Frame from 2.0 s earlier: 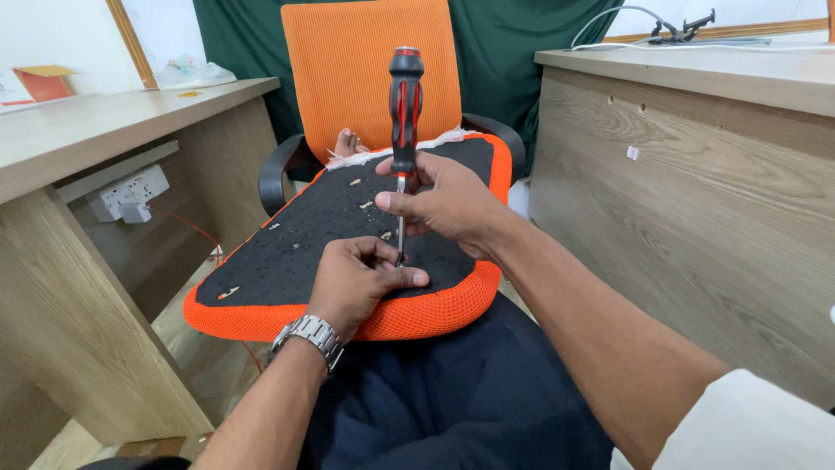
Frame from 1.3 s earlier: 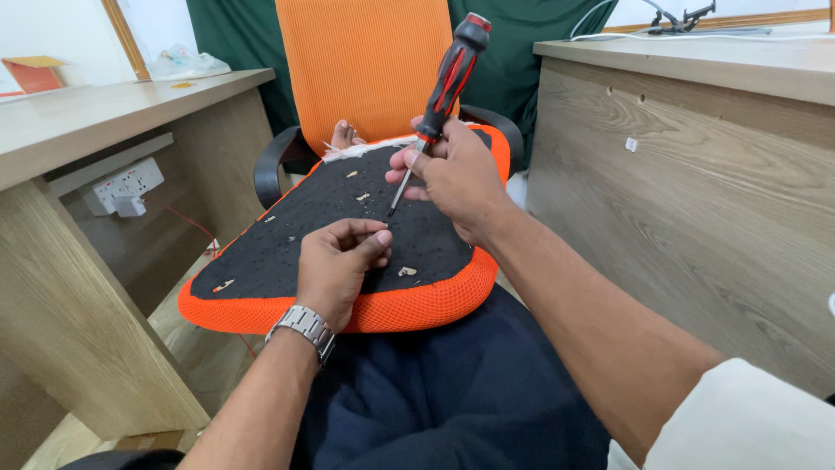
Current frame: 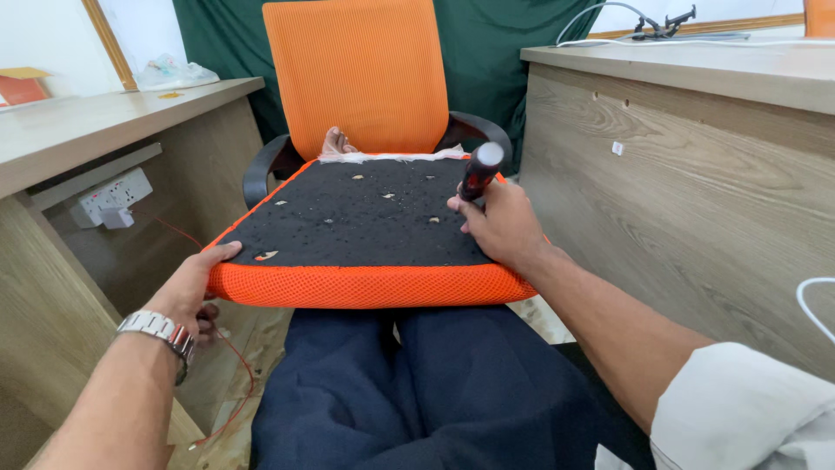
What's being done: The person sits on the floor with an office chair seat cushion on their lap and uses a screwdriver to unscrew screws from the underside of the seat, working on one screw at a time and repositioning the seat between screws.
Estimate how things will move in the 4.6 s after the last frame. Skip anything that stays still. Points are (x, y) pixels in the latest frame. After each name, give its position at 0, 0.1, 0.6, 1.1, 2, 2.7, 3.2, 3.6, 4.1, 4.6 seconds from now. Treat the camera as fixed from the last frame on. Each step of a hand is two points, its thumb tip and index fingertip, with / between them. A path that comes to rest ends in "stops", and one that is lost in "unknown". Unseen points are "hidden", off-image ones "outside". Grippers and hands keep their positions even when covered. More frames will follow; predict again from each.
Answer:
red and black screwdriver: (475, 180) (470, 191) (398, 193) (394, 187) (393, 189) (393, 186) (459, 163) (445, 165) (421, 165) (395, 175)
orange seat cushion with black underside: (372, 226) (377, 227) (411, 237) (409, 238) (413, 238) (417, 232) (392, 233) (385, 234) stops
small black screw: hidden hidden hidden hidden (318, 286) (358, 282) (388, 279) (382, 270) (385, 263) (391, 278)
left hand: (242, 244)/(221, 269) (242, 251)/(218, 286) (321, 295)/(292, 367) (284, 245)/(294, 234) (305, 294)/(308, 289) (338, 253)/(335, 253) (383, 265)/(379, 266) (379, 257)/(375, 249) (385, 262)/(386, 252) (383, 283)/(387, 271)
right hand: (454, 203)/(464, 197) (450, 209)/(461, 201) (366, 218)/(374, 217) (361, 211)/(371, 209) (358, 213)/(368, 213) (375, 215)/(386, 196) (438, 189)/(451, 178) (426, 185)/(443, 181) (396, 194)/(404, 197) (379, 212)/(381, 180)

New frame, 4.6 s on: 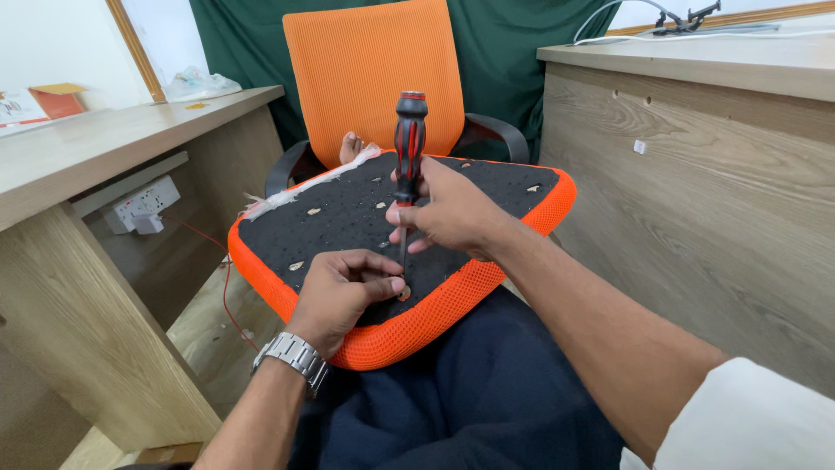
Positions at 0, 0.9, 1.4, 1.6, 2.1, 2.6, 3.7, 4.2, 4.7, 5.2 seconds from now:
red and black screwdriver: (408, 176) (403, 156) (393, 158) (392, 157) (388, 161) stops
left hand: (397, 284)/(401, 272) (392, 281)/(395, 265) (394, 281)/(400, 268) (397, 282)/(398, 269) (407, 284)/(405, 264) (403, 284)/(404, 266) (407, 248)/(411, 247) (408, 245)/(414, 245) (407, 244)/(410, 255) (404, 248)/(406, 255)
right hand: (393, 214)/(395, 182) (387, 198)/(389, 162) (378, 204)/(378, 168) (377, 202)/(377, 166) (371, 207)/(377, 173) (367, 190)/(374, 166) (367, 188)/(376, 173) (366, 189)/(378, 166) (372, 187)/(379, 176) (365, 188)/(379, 177)

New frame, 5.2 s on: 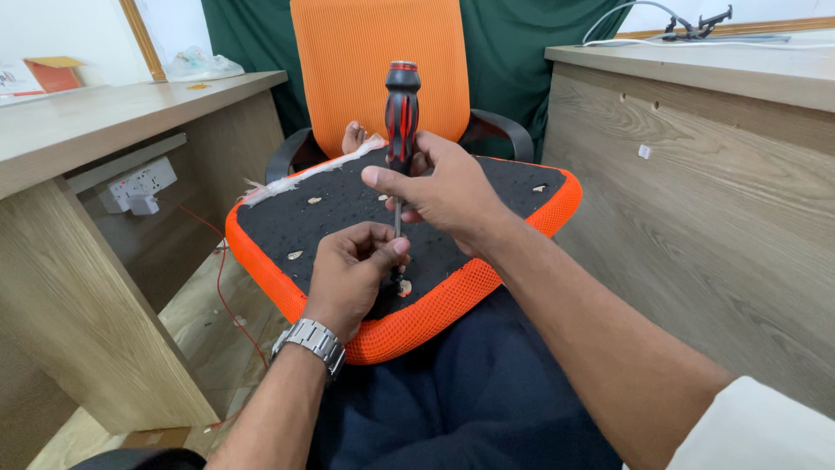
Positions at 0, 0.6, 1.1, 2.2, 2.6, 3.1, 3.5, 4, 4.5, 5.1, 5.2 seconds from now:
right hand: (370, 178)/(384, 167) (383, 165)/(379, 151) (385, 167)/(384, 155) (377, 176)/(376, 167) (376, 176)/(383, 167) (376, 183)/(386, 170) (383, 181)/(382, 169) (382, 187)/(387, 172) (376, 194)/(389, 185) (373, 187)/(384, 164) (381, 183)/(385, 163)

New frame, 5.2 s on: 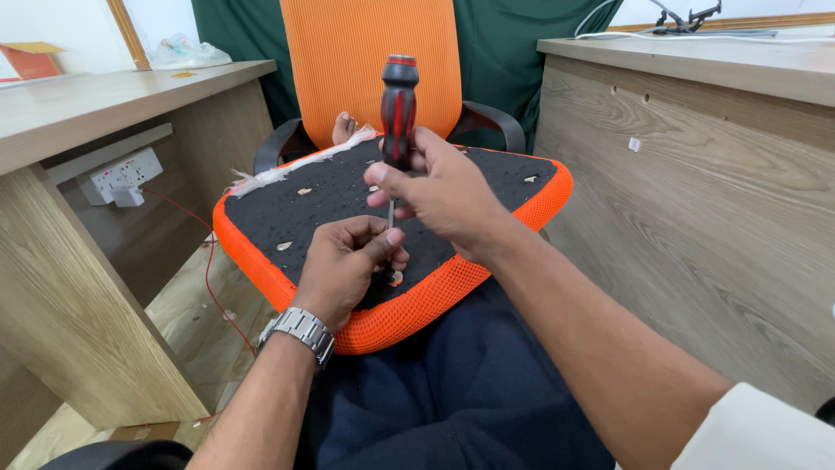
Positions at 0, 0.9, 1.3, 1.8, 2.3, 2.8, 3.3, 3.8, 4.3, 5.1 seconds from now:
red and black screwdriver: (397, 149) (418, 151) (405, 152) (385, 149) (396, 151) (381, 152) (398, 155) stops
right hand: (373, 171)/(377, 151) (383, 169)/(405, 162) (370, 177)/(386, 168) (364, 183)/(379, 179) (373, 176)/(386, 166) (373, 179)/(373, 175) (373, 184)/(384, 175) (375, 184)/(387, 179) (376, 177)/(386, 174) (379, 183)/(391, 168)

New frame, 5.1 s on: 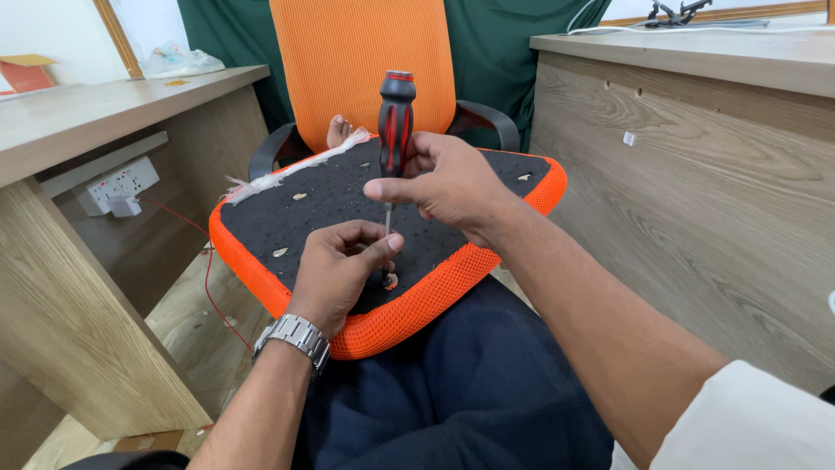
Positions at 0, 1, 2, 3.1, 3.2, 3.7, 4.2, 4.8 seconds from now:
red and black screwdriver: (393, 159) (381, 158) (385, 158) (371, 159) stops
right hand: (371, 188)/(383, 172) (362, 186)/(370, 171) (361, 179)/(373, 169) (368, 187)/(359, 168) (367, 187)/(360, 171) (360, 187)/(360, 170) (364, 185)/(365, 176) (362, 185)/(366, 173)

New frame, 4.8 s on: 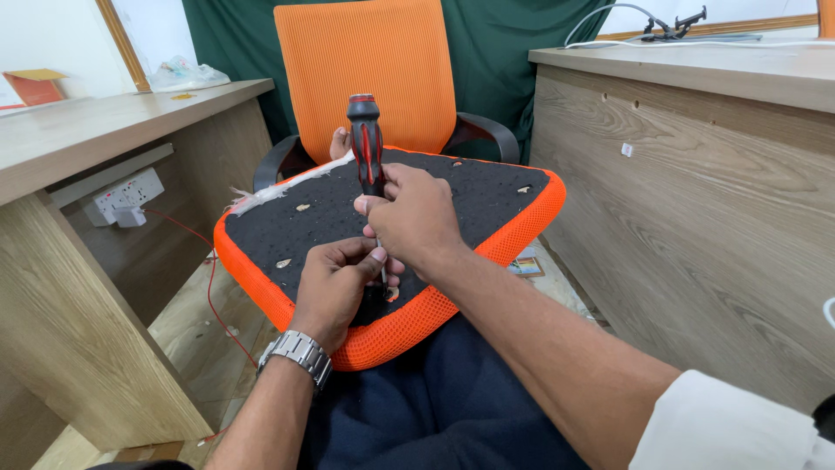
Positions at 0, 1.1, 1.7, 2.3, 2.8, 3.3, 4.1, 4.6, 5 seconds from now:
red and black screwdriver: (370, 179) (398, 211) (447, 203) (503, 138) (444, 184) (462, 198) (483, 176) (478, 184) (463, 164)
left hand: (383, 247)/(398, 253) (288, 268)/(274, 274) (307, 250)/(294, 257) (387, 269)/(394, 276) (313, 271)/(303, 283) (260, 296)/(235, 310) (398, 266)/(399, 256) (402, 276)/(396, 274) (406, 290)/(429, 309)
right hand: (360, 202)/(364, 190) (366, 215)/(378, 212) (420, 201)/(436, 211) (482, 146)/(492, 152) (421, 194)/(438, 193) (435, 206)/(459, 198) (457, 181)/(479, 183) (449, 191)/(471, 200) (439, 164)/(452, 177)

